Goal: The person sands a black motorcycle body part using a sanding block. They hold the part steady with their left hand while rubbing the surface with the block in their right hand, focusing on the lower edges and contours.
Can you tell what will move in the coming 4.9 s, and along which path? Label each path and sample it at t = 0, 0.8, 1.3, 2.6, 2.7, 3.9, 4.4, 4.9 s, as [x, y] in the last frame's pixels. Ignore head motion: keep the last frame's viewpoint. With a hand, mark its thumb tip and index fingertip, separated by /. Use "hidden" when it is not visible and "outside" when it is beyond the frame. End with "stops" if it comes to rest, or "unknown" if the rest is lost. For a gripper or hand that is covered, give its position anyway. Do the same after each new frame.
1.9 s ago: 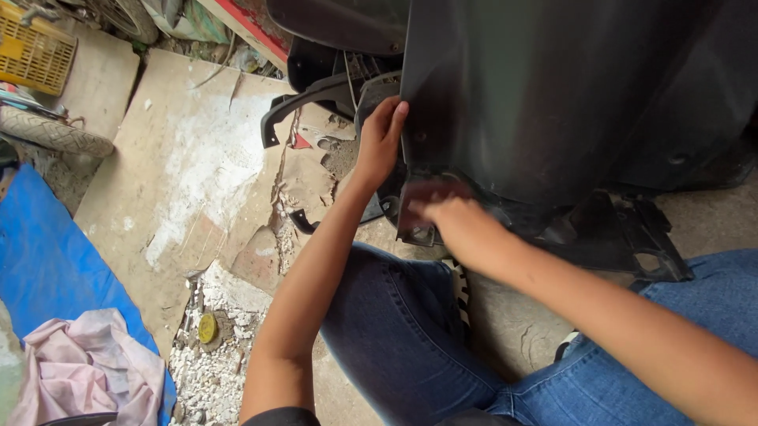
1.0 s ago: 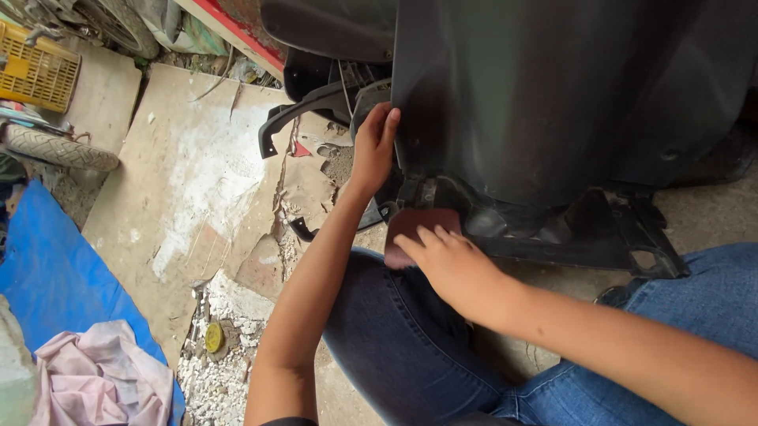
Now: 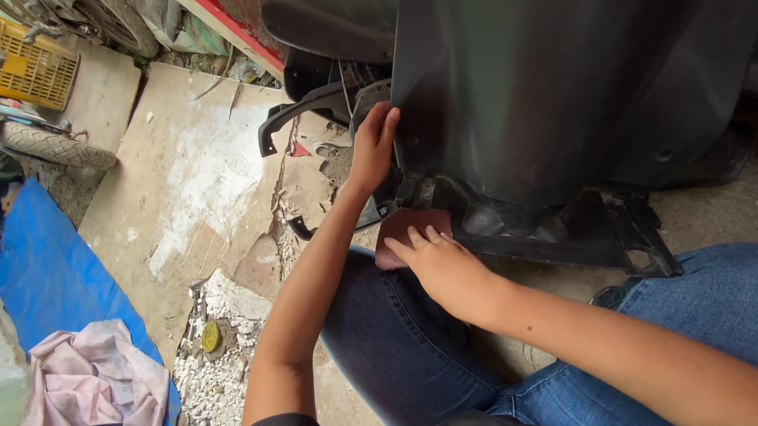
reddish-brown sandpaper piece: [413, 235] [418, 204] [428, 224] [442, 248] [458, 223] [431, 213] [468, 228] [461, 260]
right hand: [426, 256]/[398, 229] [419, 223]/[390, 219] [445, 236]/[413, 226] [456, 267]/[422, 237] [461, 258]/[432, 226] [446, 227]/[409, 211] [481, 256]/[450, 224] [468, 293]/[442, 251]

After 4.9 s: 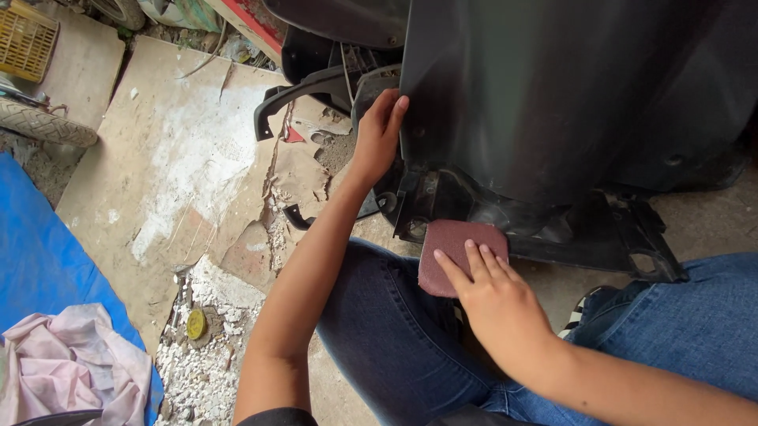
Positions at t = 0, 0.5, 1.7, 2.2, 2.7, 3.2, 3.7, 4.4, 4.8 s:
reddish-brown sandpaper piece: [462, 256] [443, 243] [421, 217] [432, 197] [408, 227] [424, 199] [421, 211] [456, 214] [446, 225]
right hand: [468, 289]/[444, 246] [469, 264]/[443, 228] [422, 236]/[414, 225] [414, 226]/[402, 218] [409, 248]/[396, 219] [421, 218]/[417, 200] [418, 239]/[399, 217] [470, 237]/[456, 211] [467, 245]/[450, 213]

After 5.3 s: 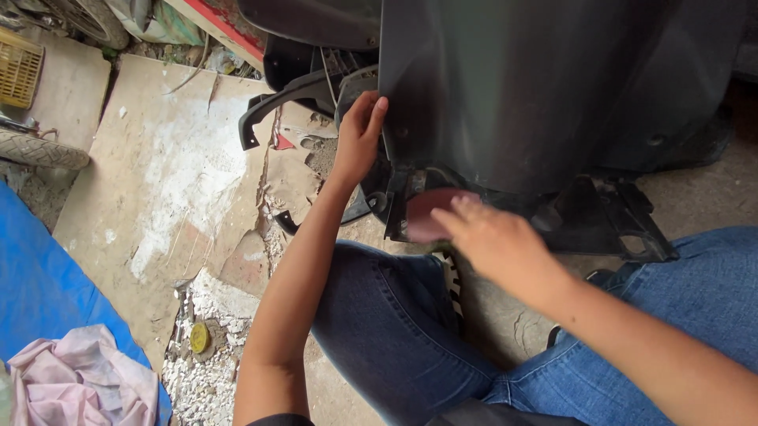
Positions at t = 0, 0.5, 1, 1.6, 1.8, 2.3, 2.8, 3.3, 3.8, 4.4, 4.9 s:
reddish-brown sandpaper piece: [441, 213] [418, 240] [425, 214] [435, 190] [702, 16] [710, 30] outside outside outside outside outside
large black motorcycle body panel: [538, 91] [538, 89] [535, 91] [538, 85] [529, 77] [538, 29] outside outside outside outside outside
left hand: [385, 100]/[389, 99] [384, 98]/[388, 97] [383, 101]/[388, 101] [382, 96]/[388, 98] [381, 93]/[388, 98] [380, 89]/[398, 122] [342, 70]/[364, 110] [319, 75]/[344, 115] [323, 82]/[349, 118] [315, 89]/[344, 126] [333, 96]/[360, 129]
right hand: [462, 238]/[435, 212] [444, 259]/[421, 227] [429, 245]/[424, 209] [472, 196]/[461, 172] outside [746, 55]/[728, 35] outside outside outside outside outside

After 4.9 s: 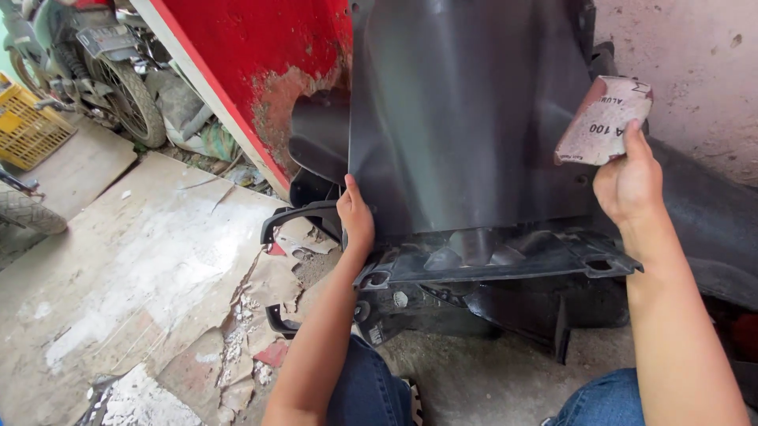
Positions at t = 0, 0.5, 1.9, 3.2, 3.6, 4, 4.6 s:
reddish-brown sandpaper piece: [604, 122] [563, 149] [564, 176] [511, 274] [517, 276] [530, 242] [524, 248]
large black motorcycle body panel: [470, 122] [456, 138] [452, 166] [447, 180] [447, 181] [445, 169] [444, 173]
left hand: [348, 177]/[359, 204] [352, 175]/[360, 196] [366, 176]/[359, 171] [379, 186]/[357, 180] [375, 186]/[355, 182] [373, 173]/[350, 168] [377, 169]/[350, 164]
right hand: [636, 122]/[614, 105] [594, 145]/[576, 131] [598, 168]/[589, 152] [479, 320]/[498, 265] [516, 299]/[499, 269] [531, 267]/[507, 243] [489, 282]/[507, 250]

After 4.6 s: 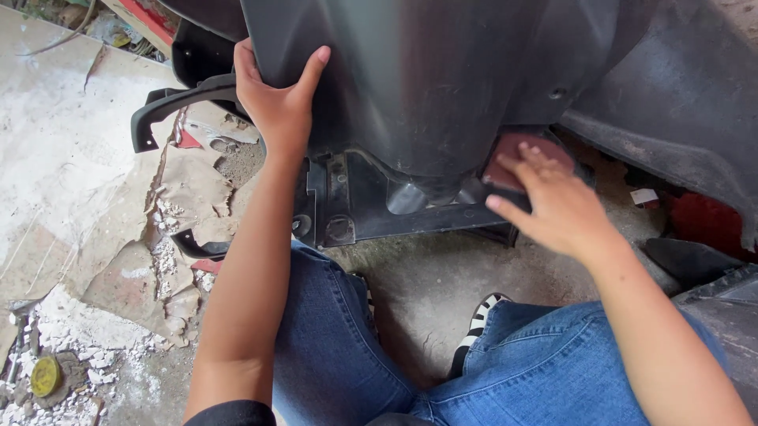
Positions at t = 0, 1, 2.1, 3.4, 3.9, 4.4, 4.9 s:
reddish-brown sandpaper piece: [528, 161] [502, 167] [510, 175] [510, 178] [504, 204] [509, 187] [515, 174]
large black motorcycle body panel: [431, 53] [424, 44] [426, 57] [423, 63] [426, 71] stops
left hand: [323, 49]/[276, 40] [325, 49]/[274, 42] [327, 62]/[282, 53] [292, 47]/[283, 56] [281, 62]/[285, 64] [254, 62]/[272, 48] [269, 57]/[284, 69]
right hand: [483, 209]/[502, 161] [495, 174]/[499, 154] [492, 196]/[503, 164] [509, 201]/[508, 176] [487, 232]/[485, 197] [488, 208]/[495, 181] [497, 206]/[494, 180]

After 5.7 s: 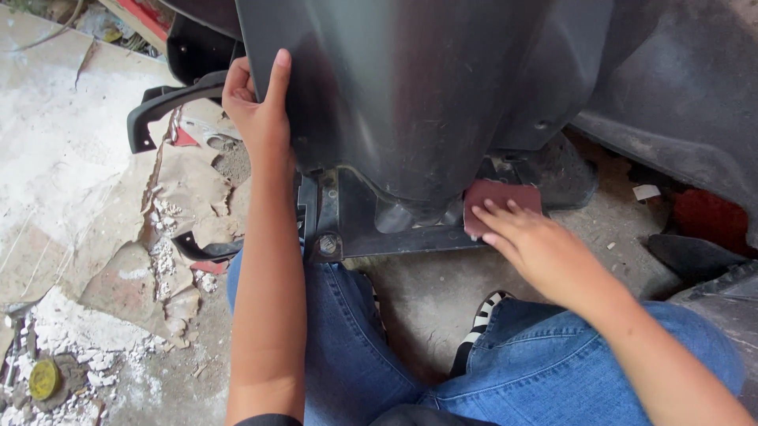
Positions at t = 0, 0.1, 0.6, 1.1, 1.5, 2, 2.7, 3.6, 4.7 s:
reddish-brown sandpaper piece: [501, 208] [513, 195] [503, 196] [515, 172] [508, 186] [511, 205] [525, 207] [504, 223] [511, 176]
left hand: [282, 52]/[274, 62] [282, 52]/[274, 64] [286, 56]/[272, 38] [286, 54]/[275, 41] [287, 55]/[276, 40] [288, 58]/[278, 46] [284, 55]/[278, 50] [283, 53]/[274, 48] [288, 59]/[278, 53]
right hand: [489, 235]/[479, 214] [491, 233]/[482, 203] [493, 213]/[491, 188] [492, 203]/[492, 177] [495, 210]/[495, 185] [489, 243]/[489, 210] [501, 247]/[496, 215] [482, 256]/[486, 219] [498, 202]/[501, 180]

